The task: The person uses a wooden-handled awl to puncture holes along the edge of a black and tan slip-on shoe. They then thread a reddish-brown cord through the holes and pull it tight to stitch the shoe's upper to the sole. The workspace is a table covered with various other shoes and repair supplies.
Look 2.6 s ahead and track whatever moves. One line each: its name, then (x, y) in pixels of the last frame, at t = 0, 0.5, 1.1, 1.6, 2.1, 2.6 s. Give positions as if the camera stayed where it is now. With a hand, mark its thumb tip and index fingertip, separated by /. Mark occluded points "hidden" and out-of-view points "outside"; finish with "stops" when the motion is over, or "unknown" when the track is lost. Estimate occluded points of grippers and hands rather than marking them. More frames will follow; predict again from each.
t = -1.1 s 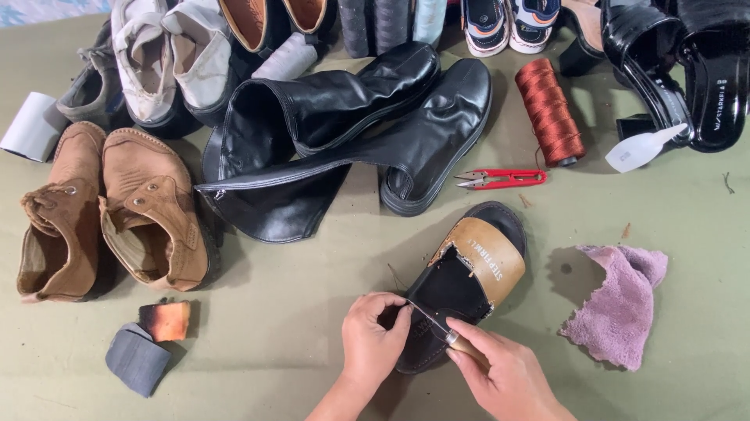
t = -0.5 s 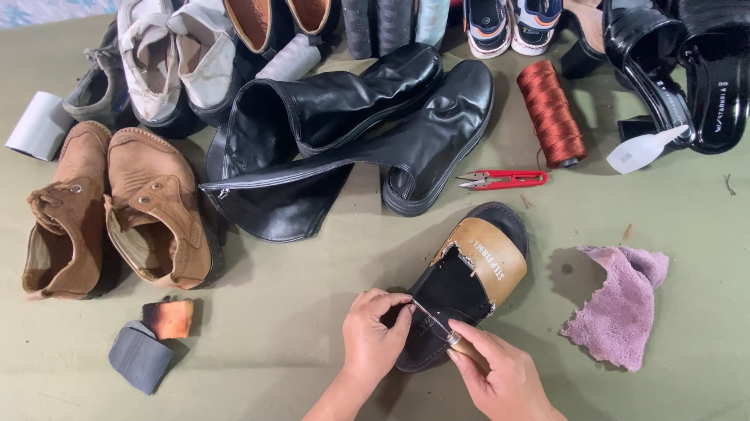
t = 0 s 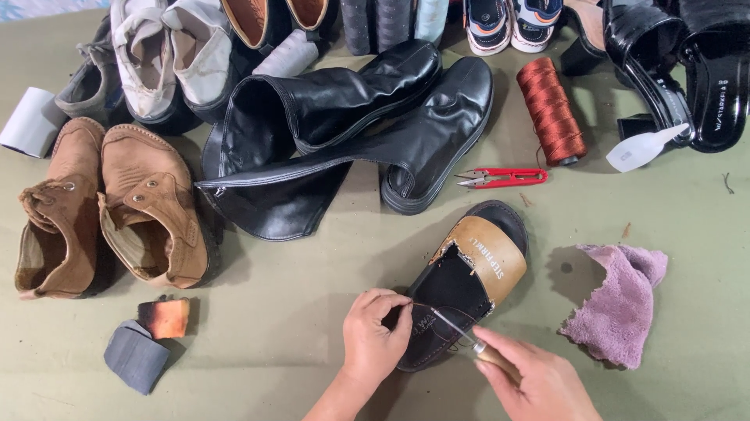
wooden-handled awl: (480, 347) (455, 337) (454, 334) (456, 335) (476, 340) (511, 337)
length of reddish-brown cord: (431, 308) (415, 305) (418, 296) (420, 299) (408, 305) (370, 318)
left hand: (406, 306)/(411, 304) (403, 307)/(408, 306) (388, 309)/(408, 305) (404, 305)/(411, 303) (385, 287)/(386, 289) (350, 330)/(338, 340)
right hand: (483, 366)/(477, 329) (460, 353)/(452, 322) (459, 349)/(451, 319) (459, 350)/(451, 320) (481, 357)/(475, 324) (513, 356)/(512, 323)

